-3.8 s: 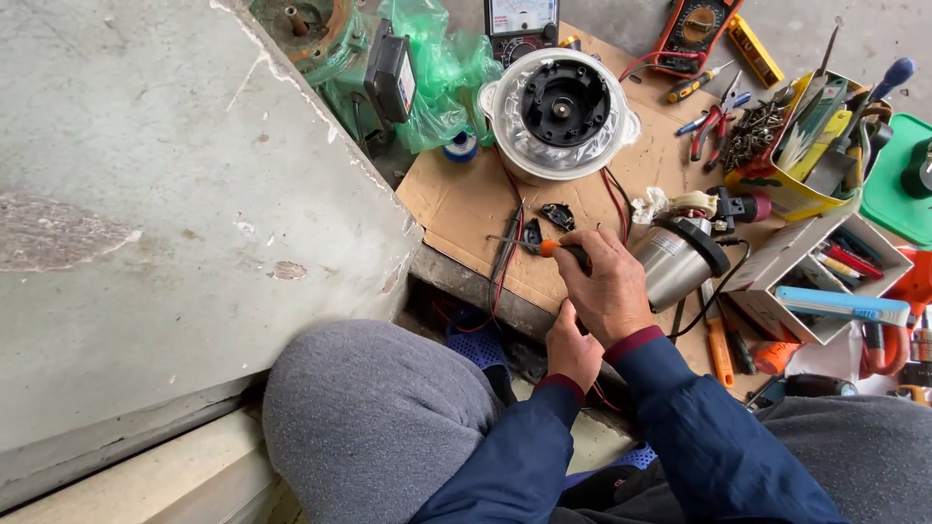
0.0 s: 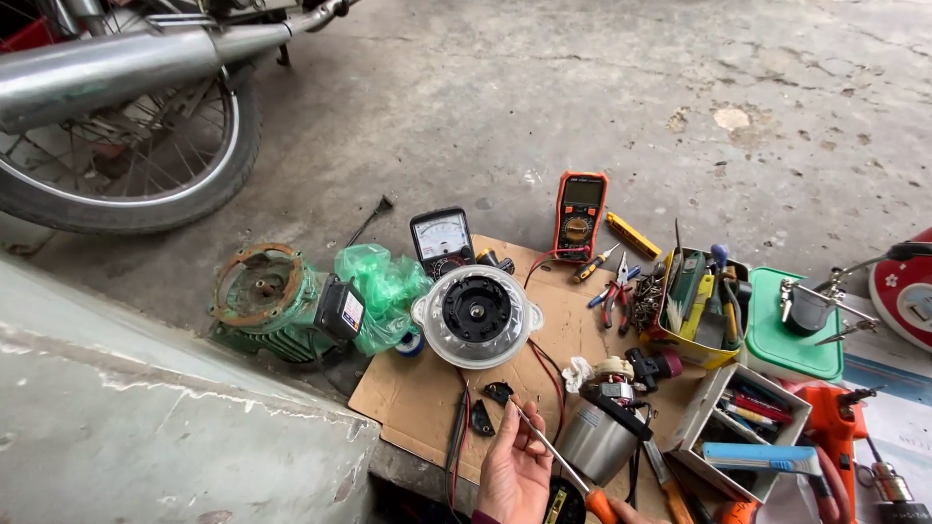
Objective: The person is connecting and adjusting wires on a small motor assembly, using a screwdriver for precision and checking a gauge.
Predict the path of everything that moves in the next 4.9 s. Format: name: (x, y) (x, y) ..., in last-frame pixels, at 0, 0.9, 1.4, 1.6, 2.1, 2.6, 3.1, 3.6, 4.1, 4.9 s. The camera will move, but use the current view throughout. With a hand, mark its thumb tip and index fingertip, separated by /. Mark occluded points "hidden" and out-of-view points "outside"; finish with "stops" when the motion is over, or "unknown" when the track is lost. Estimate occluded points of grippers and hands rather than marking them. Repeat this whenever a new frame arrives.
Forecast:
orange and black handled screwdriver: (588, 493) (608, 510) outside outside outside outside outside outside stops
left hand: (512, 407)/(519, 404) (519, 439)/(529, 434) (525, 462)/(537, 450) (525, 477)/(538, 460) (497, 505)/(493, 489) outside/(517, 498) outside/(521, 489) outside/(526, 491) outside/(529, 494) outside/(532, 497)

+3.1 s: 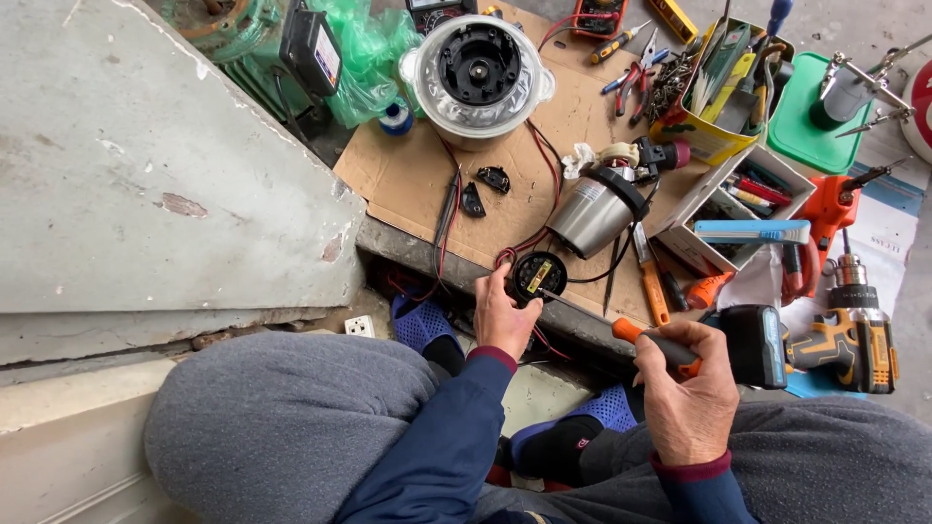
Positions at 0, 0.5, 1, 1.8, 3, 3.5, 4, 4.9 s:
orange and black handled screwdriver: (616, 326) (603, 323) (599, 324) (597, 324) (606, 330) (608, 332) (607, 332) (605, 341)
left hand: (538, 301)/(508, 264) (534, 299)/(511, 268) (532, 301)/(514, 271) (533, 300)/(517, 272) (539, 303)/(524, 280) (542, 304)/(530, 281) stops
right hand: (641, 339)/(661, 332) (627, 336)/(643, 330) (622, 336)/(636, 330) (621, 339)/(636, 331) (630, 348)/(645, 336) (630, 352)/(645, 337) (628, 355)/(644, 339) (624, 371)/(628, 356)

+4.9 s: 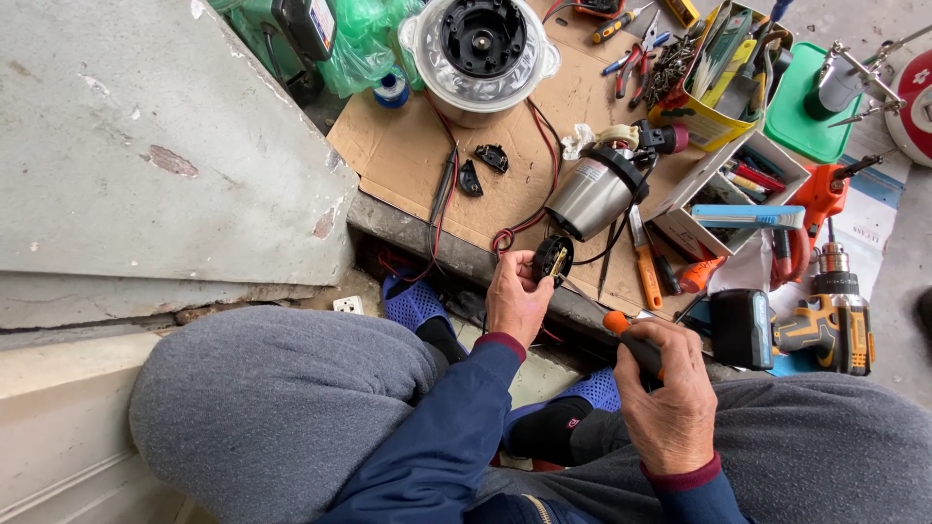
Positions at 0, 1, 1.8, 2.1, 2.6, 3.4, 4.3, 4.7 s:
orange and black handled screwdriver: (609, 319) (613, 323) (638, 317) (636, 318) (631, 318) (611, 310) (602, 305) (611, 309)
left hand: (548, 279)/(534, 260) (536, 276)/(524, 256) (555, 282)/(541, 267) (549, 274)/(541, 272) (542, 272)/(537, 267) (532, 276)/(525, 254) (530, 277)/(517, 248) (515, 264)/(535, 273)
right hand: (627, 348)/(632, 333) (635, 347)/(649, 332) (661, 340)/(675, 329) (660, 341)/(676, 329) (655, 340)/(672, 330) (636, 331)/(649, 320) (625, 324)/(639, 315) (642, 328)/(658, 321)

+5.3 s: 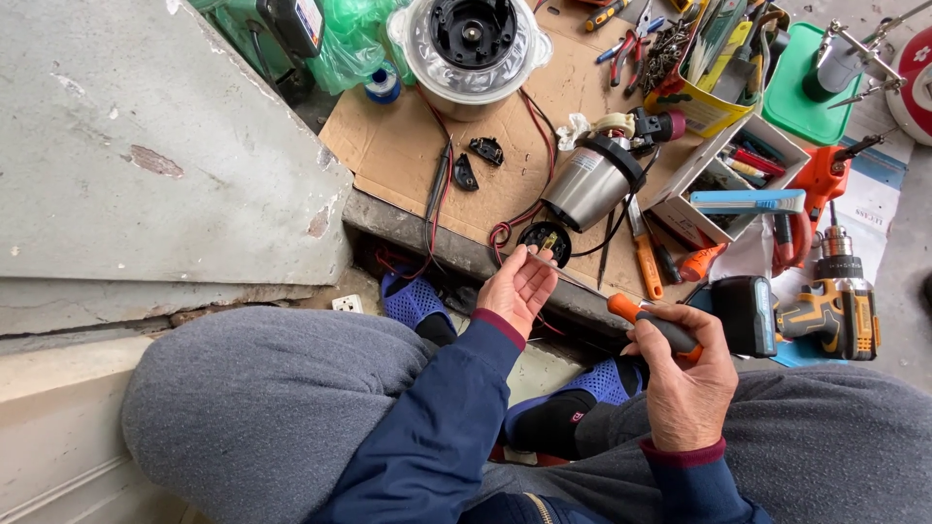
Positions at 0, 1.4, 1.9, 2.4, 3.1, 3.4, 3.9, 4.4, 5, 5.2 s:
orange and black handled screwdriver: (612, 301) (620, 307) (624, 307) (639, 309) (638, 309) (637, 308) (642, 307) (655, 309) (651, 311) (646, 312)
left hand: (521, 245)/(533, 250) (531, 260)/(546, 267) (525, 263)/(519, 254) (532, 255)/(528, 256) (539, 269)/(519, 242) (533, 266)/(517, 233) (540, 262)/(509, 225) (560, 266)/(523, 214) (549, 261)/(533, 224) (550, 261)/(534, 225)
right hand: (642, 322)/(660, 313) (649, 328)/(664, 319) (651, 325)/(666, 319) (668, 329)/(682, 325) (668, 329)/(682, 325) (669, 327)/(684, 323) (670, 326)/(686, 323) (684, 331)/(700, 328) (681, 334)/(697, 330) (675, 334)/(690, 330)

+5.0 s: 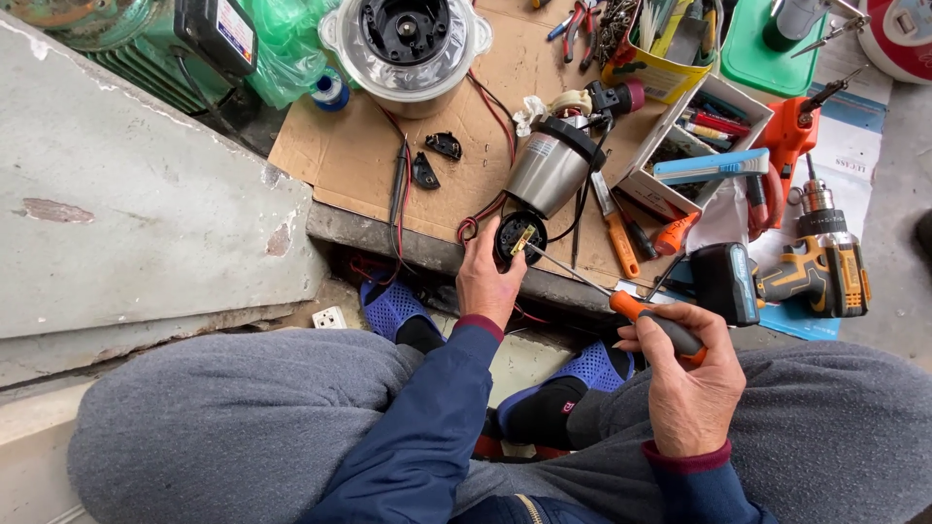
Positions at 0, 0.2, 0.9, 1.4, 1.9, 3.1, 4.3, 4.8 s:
orange and black handled screwdriver: (613, 298) (609, 299) (607, 297) (633, 286) (634, 286) (602, 296) (591, 294) (586, 288)
round black plastic cap with brass contacts: (520, 239) (521, 239) (521, 242) (512, 230) (500, 224) (508, 225) (503, 227) (498, 233)
left hand: (518, 254)/(497, 218) (519, 254)/(498, 219) (517, 260)/(492, 224) (509, 250)/(488, 225) (499, 243)/(477, 222) (507, 249)/(485, 219) (501, 253)/(491, 225) (500, 258)/(486, 232)
right hand: (645, 319)/(660, 313) (640, 319)/(654, 313) (637, 314)/(652, 310) (665, 308)/(678, 306) (665, 309)/(679, 307) (632, 315)/(646, 309) (621, 311)/(638, 299) (622, 290)/(634, 293)

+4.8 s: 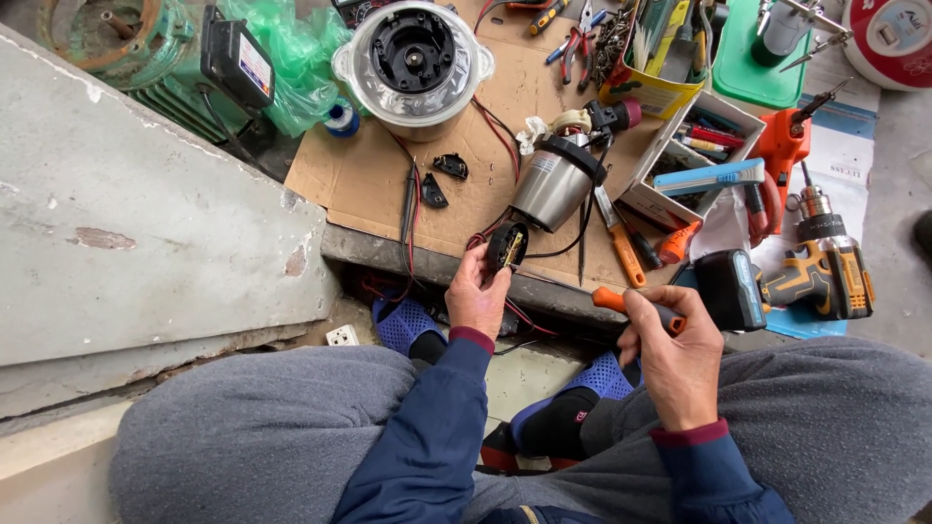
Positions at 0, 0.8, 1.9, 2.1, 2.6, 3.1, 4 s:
orange and black handled screwdriver: (596, 295) (589, 296) (573, 300) (577, 299) (579, 306) (584, 293) (583, 294)
right hand: (631, 296)/(642, 299) (614, 304)/(633, 292) (597, 314)/(617, 302) (599, 309)/(610, 308) (597, 314)/(611, 307) (613, 290)/(627, 293) (626, 284)/(625, 302)

